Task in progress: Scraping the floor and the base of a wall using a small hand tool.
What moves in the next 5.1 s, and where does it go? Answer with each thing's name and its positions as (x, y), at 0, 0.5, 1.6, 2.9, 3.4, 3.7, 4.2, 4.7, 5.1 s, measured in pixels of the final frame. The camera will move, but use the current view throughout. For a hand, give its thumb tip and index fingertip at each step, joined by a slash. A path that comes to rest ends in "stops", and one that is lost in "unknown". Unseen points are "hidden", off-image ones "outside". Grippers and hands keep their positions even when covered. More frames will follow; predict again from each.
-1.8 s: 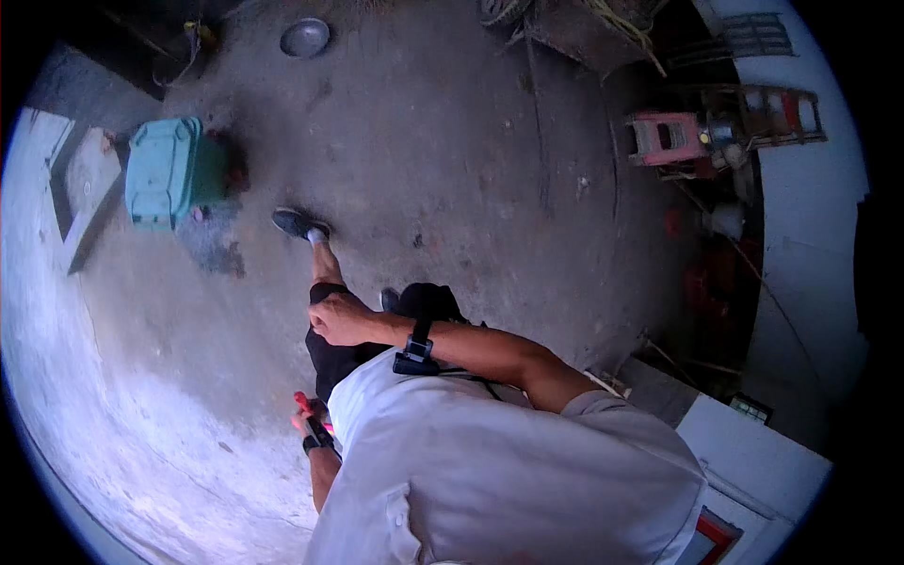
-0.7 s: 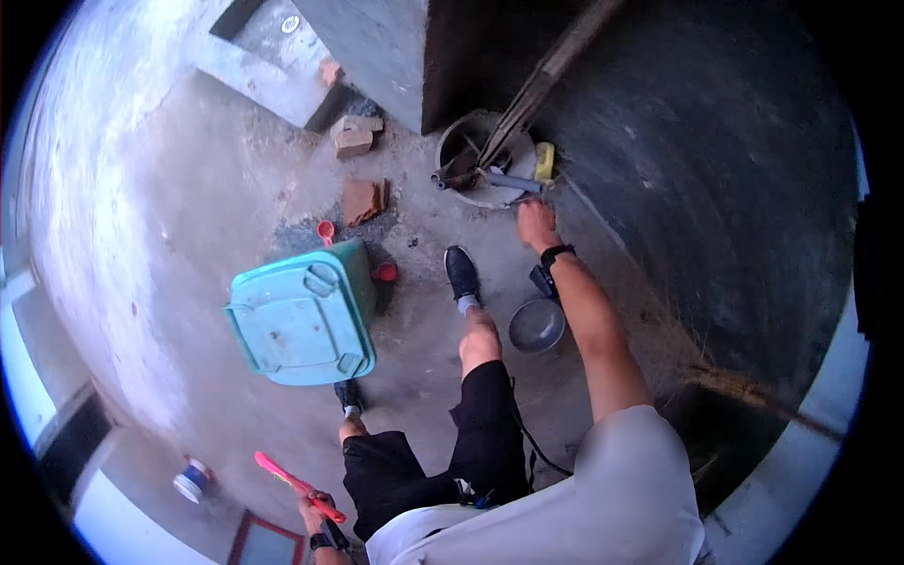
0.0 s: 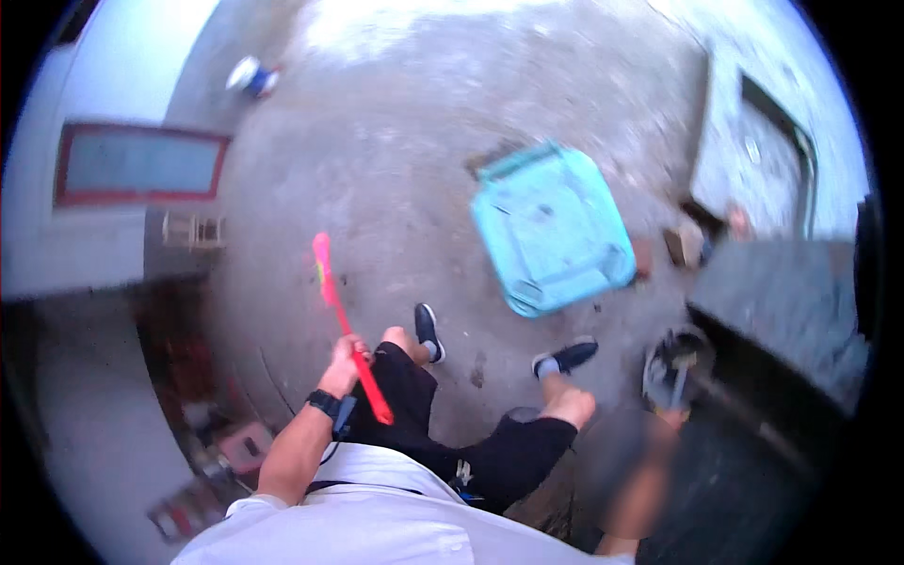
red-handled pink broom: (346, 329) (285, 328) (231, 199) (252, 180) (248, 181) (250, 179) (250, 180) (270, 169) (247, 182)
small gray-handled scraper: (679, 384) (577, 386) (393, 150) (372, 132) (360, 129) (358, 111) (344, 135) (332, 102) (324, 129)
left hand: (383, 329)/(377, 335) (304, 336)/(300, 340) (240, 196)/(239, 198) (255, 177)/(254, 179) (252, 176)/(252, 179) (256, 174)/(256, 177) (254, 175)/(254, 177) (258, 173)/(259, 175) (246, 181)/(247, 184)
right hand: (680, 430)/(681, 432) (535, 414)/(536, 415) (335, 150)/(345, 140) (338, 136)/(343, 128) (327, 133)/(331, 129) (326, 120)/(332, 117) (316, 140)/(321, 136) (306, 113)/(310, 111) (277, 136)/(284, 135)

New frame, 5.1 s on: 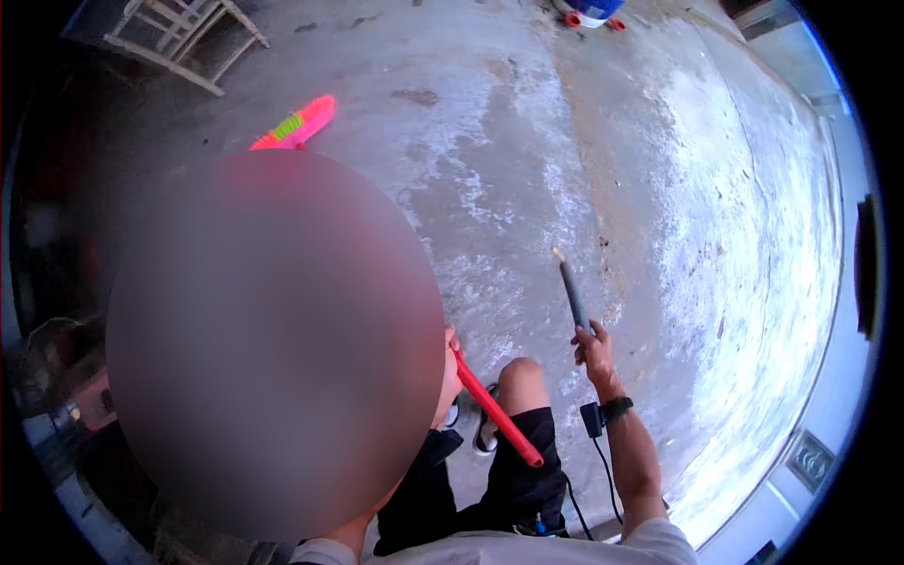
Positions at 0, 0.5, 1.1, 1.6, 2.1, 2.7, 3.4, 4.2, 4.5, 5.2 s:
red-handled pink broom: (459, 364) (323, 133) (319, 21) (301, 6) (303, 8) outside outside outside (315, 3) (310, 13)
small gray-handled scraper: (573, 297) (489, 175) (450, 136) (422, 97) (417, 85) (501, 109) (494, 77) (491, 47) (482, 13) outside
left hand: (449, 325)/(442, 327) (368, 178)/(360, 180) (337, 32)/(335, 37) (316, 11)/(313, 19) (315, 12)/(313, 19) (321, 5)/(321, 8) outside/(333, 0) outside/(348, 2) (322, 15)/(322, 16) (318, 35)/(316, 37)
right hand: (577, 330)/(577, 328) (501, 205)/(506, 182) (463, 160)/(461, 140) (442, 124)/(437, 105) (433, 101)/(426, 87) (503, 132)/(511, 118) (498, 97)/(504, 85) (497, 62)/(503, 54) (482, 27)/(485, 22) outside

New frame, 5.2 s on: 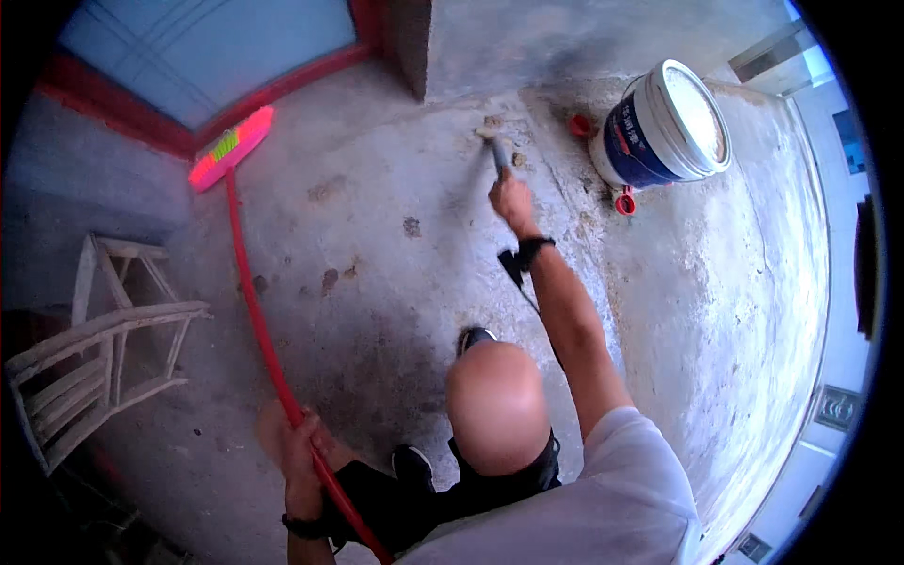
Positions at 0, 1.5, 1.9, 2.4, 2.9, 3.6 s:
red-handled pink broom: (264, 346) (264, 385) (268, 394) (273, 381) (274, 382) (276, 389)
small gray-handled scraper: (500, 157) (406, 308) (382, 315) (360, 230) (347, 228) (322, 252)
right hand: (498, 184)/(503, 176) (449, 322)/(428, 306) (419, 327)/(397, 311) (384, 249)/(377, 233) (368, 246)/(361, 233) (344, 262)/(333, 247)

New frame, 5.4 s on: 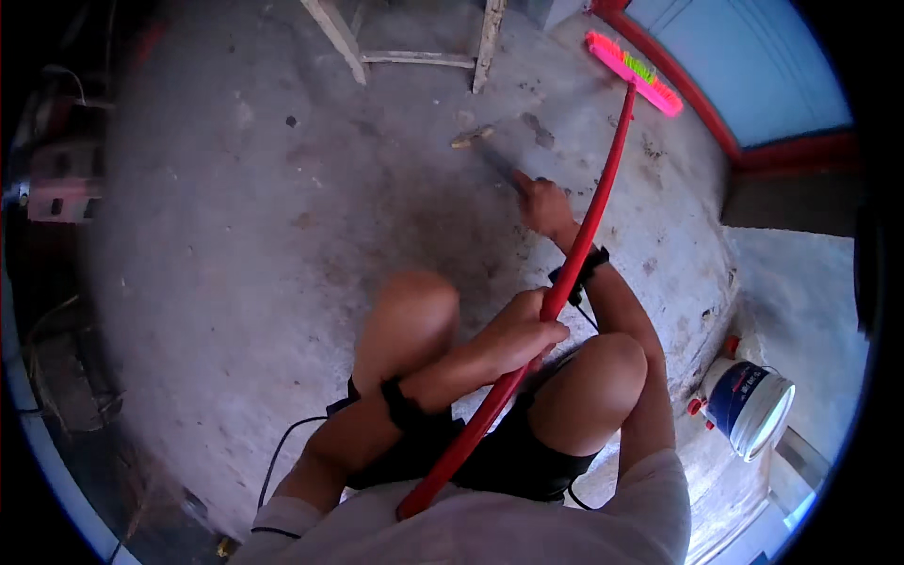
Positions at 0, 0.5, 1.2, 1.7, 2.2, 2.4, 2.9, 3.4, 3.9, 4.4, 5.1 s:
red-handled pink broom: (575, 261) (549, 238) (595, 221) (592, 200) (601, 221) (611, 232) (620, 245) (623, 246) (633, 256) (648, 273) (642, 260)
small gray-handled scraper: (496, 161) (498, 165) (661, 357) (716, 298) (738, 303) (710, 343) (630, 429) (653, 429) (678, 393) (640, 440) (549, 514)
left hand: (568, 330)/(558, 323) (540, 327)/(536, 313) (579, 268)/(576, 264) (564, 279)/(558, 272) (581, 284)/(575, 268) (592, 294)/(590, 280) (605, 284)/(604, 278) (605, 286)/(604, 279) (617, 291)/(619, 285) (641, 285)/(640, 286) (653, 260)/(647, 260)
right hand: (525, 198)/(518, 171) (525, 195)/(522, 175) (644, 370)/(657, 366) (709, 313)/(710, 309) (731, 316)/(733, 313) (707, 360)/(711, 352) (616, 446)/(623, 440) (638, 443)/(646, 442) (663, 410)/(671, 406) (621, 466)/(630, 459) (524, 524)/(530, 524)

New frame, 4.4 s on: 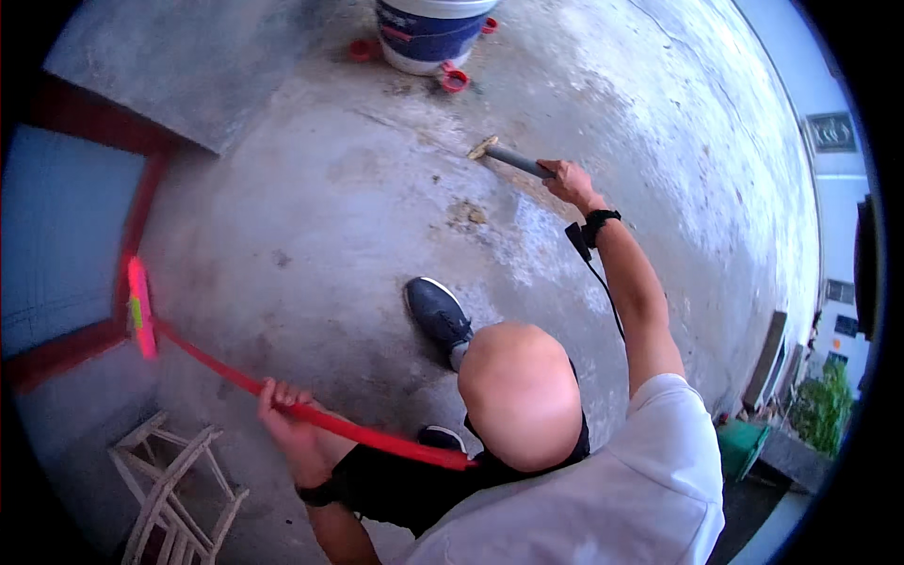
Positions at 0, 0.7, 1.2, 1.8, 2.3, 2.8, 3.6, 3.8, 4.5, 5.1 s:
red-handled pink broom: (254, 387) (247, 400) (253, 390) (286, 348) (260, 360) outside hidden outside outside outside
small gray-handled scraper: (517, 161) (625, 263) (570, 386) (603, 379) (639, 373) (553, 543) outside outside outside outside
left hand: (267, 382)/(268, 385) (244, 381)/(245, 398) (246, 362)/(246, 382) (267, 332)/(266, 335) (287, 342)/(276, 350) outside unknown
right hand: (554, 183)/(546, 166) (635, 297)/(639, 283) (548, 425)/(564, 414) (582, 407)/(596, 399) (623, 395)/(623, 392) (538, 554)/(525, 555) outside outside outside outside

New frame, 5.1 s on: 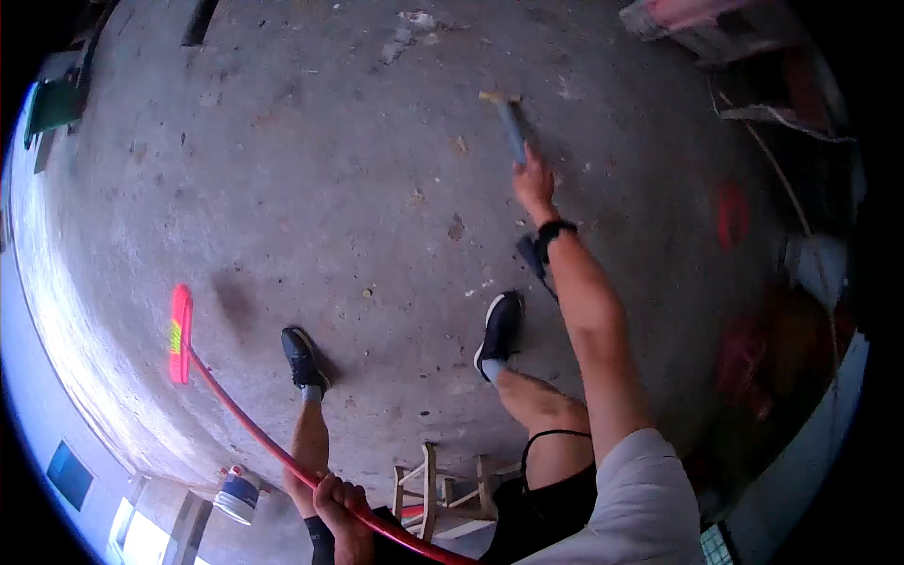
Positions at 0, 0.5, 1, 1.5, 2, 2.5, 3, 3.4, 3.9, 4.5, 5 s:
red-handled pink broom: (275, 452) (301, 461) (254, 374) (250, 272) (227, 294) outside hidden hidden outside outside outside
small gray-handled scraper: (513, 131) (477, 149) (479, 112) (464, 112) (387, 61) (685, 428) outside outside (436, 563) (434, 546) outside
left hand: (332, 476)/(325, 478) (348, 483)/(342, 487) (297, 375)/(296, 385) (301, 287)/(298, 290) (285, 322)/(292, 329) outside unknown
right hand: (516, 165)/(527, 145) (492, 189)/(494, 158) (493, 154)/(499, 127) (478, 151)/(481, 124) (399, 117)/(417, 93) (608, 465)/(579, 467) outside outside (415, 532)/(405, 527) (423, 519)/(415, 512) unknown

